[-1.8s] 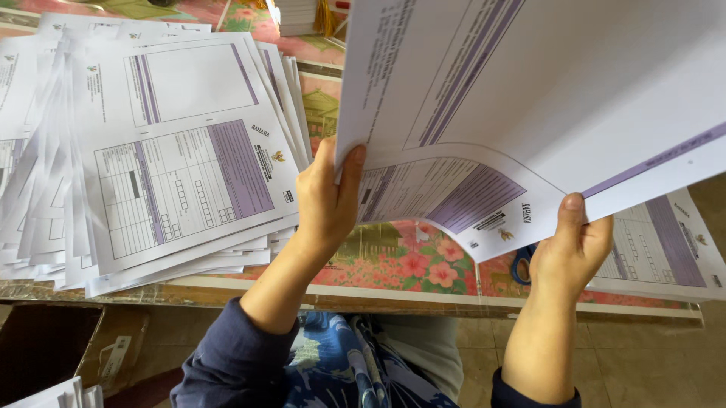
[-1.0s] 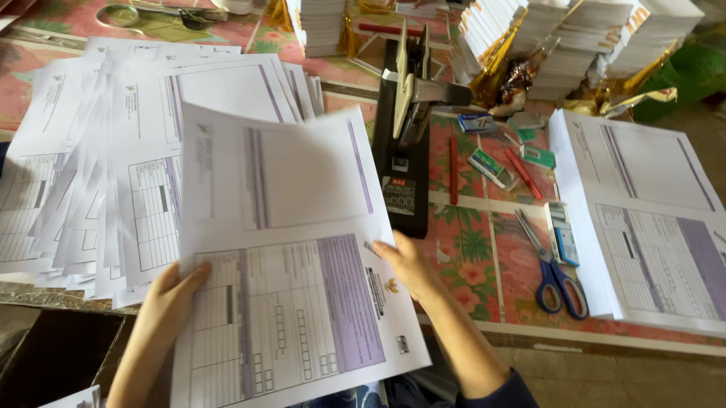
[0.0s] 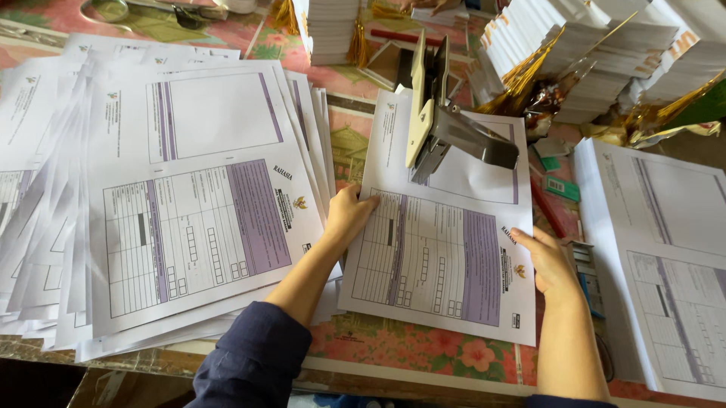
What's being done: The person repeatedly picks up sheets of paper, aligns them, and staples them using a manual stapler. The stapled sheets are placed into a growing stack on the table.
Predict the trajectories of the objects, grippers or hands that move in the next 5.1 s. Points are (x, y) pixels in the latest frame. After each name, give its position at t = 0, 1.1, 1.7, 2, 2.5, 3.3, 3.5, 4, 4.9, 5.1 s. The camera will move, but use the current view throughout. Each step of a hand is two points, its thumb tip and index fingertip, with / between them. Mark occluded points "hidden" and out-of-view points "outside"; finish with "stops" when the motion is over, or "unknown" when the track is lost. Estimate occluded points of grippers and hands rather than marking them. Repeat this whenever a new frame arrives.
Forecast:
purple and white form set: (442, 210) (418, 212) (436, 210) (427, 211) (429, 202) (377, 199) (379, 204) (335, 192) (206, 181) (206, 181)
purple and white form set: (675, 255) (675, 255) (675, 255) (675, 255) (675, 255) (675, 255) (675, 255) (675, 255) (696, 264) (697, 264)
black and cream heavy-duty stapler: (437, 130) (426, 132) (417, 128) (396, 127) (405, 125) (415, 123) (410, 122) (431, 153) stops
left hand: (380, 206)/(371, 206) (379, 205)/(372, 207) (381, 205)/(373, 203) (377, 207)/(368, 209) (364, 201)/(357, 193) (317, 195)/(311, 189) (319, 193)/(309, 187) (252, 190)/(255, 187) (240, 259)/(241, 249) (238, 264)/(243, 254)
right hand: (511, 237)/(513, 230) (400, 172)/(411, 130) (364, 218)/(357, 203) (398, 155)/(382, 144) outside/(448, 26) (367, 202)/(376, 172) (378, 185)/(374, 170) (595, 245)/(600, 252) (649, 323)/(651, 323) (655, 321)/(660, 327)

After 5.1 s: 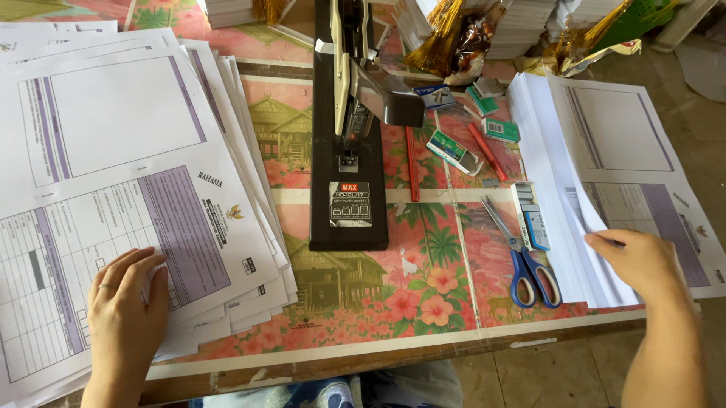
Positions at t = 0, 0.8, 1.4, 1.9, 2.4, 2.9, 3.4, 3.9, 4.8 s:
purple and white form set: (624, 181) (637, 204) (474, 279) (471, 275) (474, 269) (561, 297) hidden (562, 313) (199, 275)
left hand: (159, 277)/(163, 264) (361, 288)/(367, 263) (393, 246)/(390, 231) (387, 248)/(386, 233) (384, 245)/(389, 232) (368, 279)/(356, 280) (311, 244)/(306, 212) (319, 248)/(307, 223) (131, 344)/(124, 317)
right hand: (590, 244)/(595, 248) (571, 253)/(571, 251) (608, 301)/(622, 317) unknown

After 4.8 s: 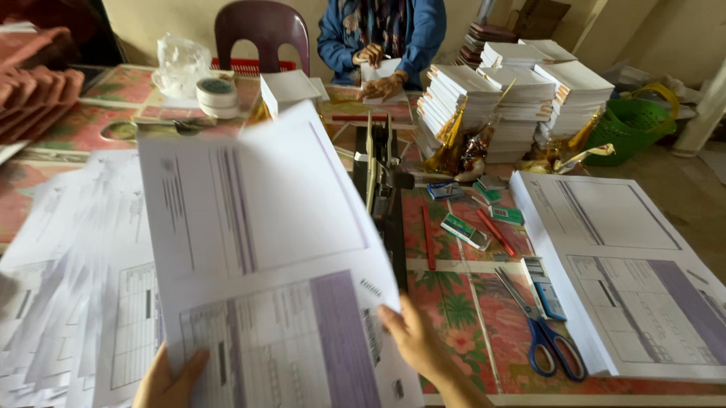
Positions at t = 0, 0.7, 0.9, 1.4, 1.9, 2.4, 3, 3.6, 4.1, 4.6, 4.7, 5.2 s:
purple and white form set: (272, 283) (408, 245) (411, 246) (406, 244) (386, 252) (388, 245) (358, 244) (349, 242) (340, 244) (200, 246) stops
purple and white form set: (618, 255) (618, 255) (618, 255) (618, 255) (618, 255) (618, 255) (618, 255) (618, 255) (618, 255) (618, 255) (618, 255) (524, 200)
black and cream heavy-duty stapler: (382, 181) (382, 181) (382, 181) (382, 181) (359, 163) (361, 172) (362, 170) (368, 171) (380, 197) stops
left hand: (207, 356)/(204, 338) (348, 268)/(341, 261) (350, 265)/(336, 251) (348, 265)/(337, 250) (351, 265)/(331, 240) (334, 263)/(322, 246) (304, 267)/(292, 258) (303, 264)/(287, 255) (274, 263)/(268, 259) (148, 278)/(153, 288) (184, 300)/(173, 282) (198, 305)/(197, 298)
right hand: (385, 317)/(382, 310) (476, 281)/(472, 276) (474, 281)/(472, 274) (487, 236)/(491, 232) (340, 199)/(347, 169) (334, 178)/(344, 172) (333, 178)/(344, 176) (344, 239)/(341, 226) (419, 146)/(415, 143) (574, 297)/(589, 302) (582, 297)/(589, 302) (614, 308)/(600, 292)

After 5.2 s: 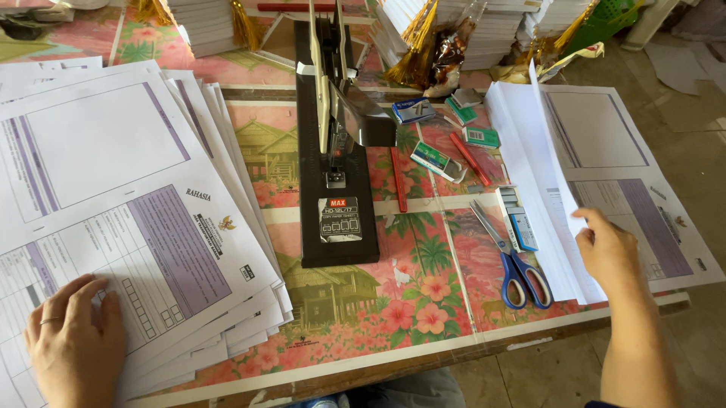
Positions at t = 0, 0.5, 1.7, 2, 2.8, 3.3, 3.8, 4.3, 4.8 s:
purple and white form set: (590, 176) (602, 176) (605, 180) (594, 187) (529, 338) (570, 366) (446, 304) (140, 344) (296, 248)
left hand: (105, 300)/(101, 290) (107, 297)/(104, 288) (102, 298)/(100, 289) (111, 300)/(101, 283) (398, 279)/(404, 275) (326, 259)/(311, 225) (322, 272)/(313, 253) outside/(83, 394) (244, 252)/(255, 249)
right hand: (591, 241)/(578, 223) (577, 246)/(578, 253) (573, 239)/(576, 240) (592, 231)/(597, 236) (565, 292)/(630, 265) (628, 252)/(631, 234) (554, 276)/(563, 256) (312, 299)/(306, 276) (415, 237)/(412, 225)

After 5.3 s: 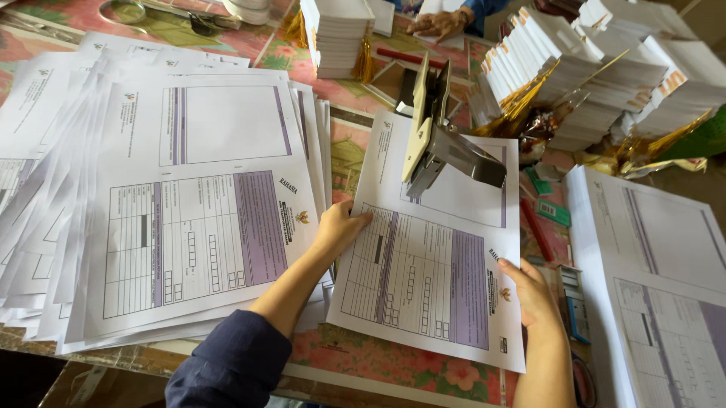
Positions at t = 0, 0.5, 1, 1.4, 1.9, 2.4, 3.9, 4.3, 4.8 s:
purple and white form set: (431, 224) (432, 224) (433, 223) (428, 222) (411, 224) (374, 206) (215, 170) stops
purple and white form set: (664, 283) (664, 283) (664, 283) (664, 283) (664, 283) (664, 283) (664, 283) (664, 283) (678, 287)
black and cream heavy-duty stapler: (431, 142) (431, 142) (431, 142) (431, 142) (412, 144) (410, 140) (457, 165) stops
left hand: (373, 222)/(364, 221) (375, 218)/(366, 218) (374, 220)/(368, 217) (368, 219)/(362, 225) (374, 220)/(365, 213) (315, 202)/(306, 193) (150, 186)/(128, 236) (223, 252)/(217, 226) (220, 251)/(217, 227)
right hand: (509, 269)/(508, 265) (510, 268)/(510, 263) (506, 266)/(510, 262) (517, 16)/(490, 36) (386, 191)/(406, 158) (396, 147)/(416, 144) (612, 322)/(636, 324) (615, 324)/(634, 326) (646, 352)/(650, 340)

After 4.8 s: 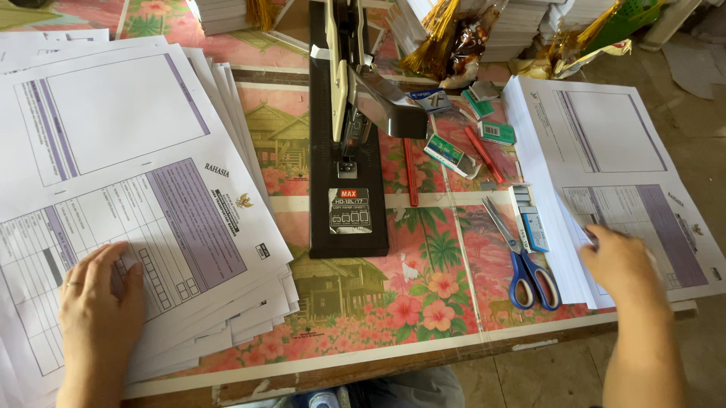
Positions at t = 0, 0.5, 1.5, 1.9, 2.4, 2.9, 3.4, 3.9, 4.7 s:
purple and white form set: (613, 181) (491, 286) (486, 325) (466, 250) (306, 233) (244, 269) (247, 251) (327, 200) (360, 181)
left hand: (136, 276)/(123, 251) (411, 261)/(393, 243) (289, 247)/(273, 201) (306, 249)/(293, 237) (152, 306)/(157, 300) (159, 320)/(170, 317) (164, 299)/(170, 288) (256, 221)/(250, 216) (305, 192)/(299, 189)
right hand: (591, 248)/(593, 235) (396, 338)/(400, 340) (646, 255)/(665, 202) (601, 260)/(617, 219) (451, 264)/(444, 254) (366, 254)/(359, 254) (369, 245)/(361, 243) (417, 207)/(420, 197) (452, 204)/(453, 202)

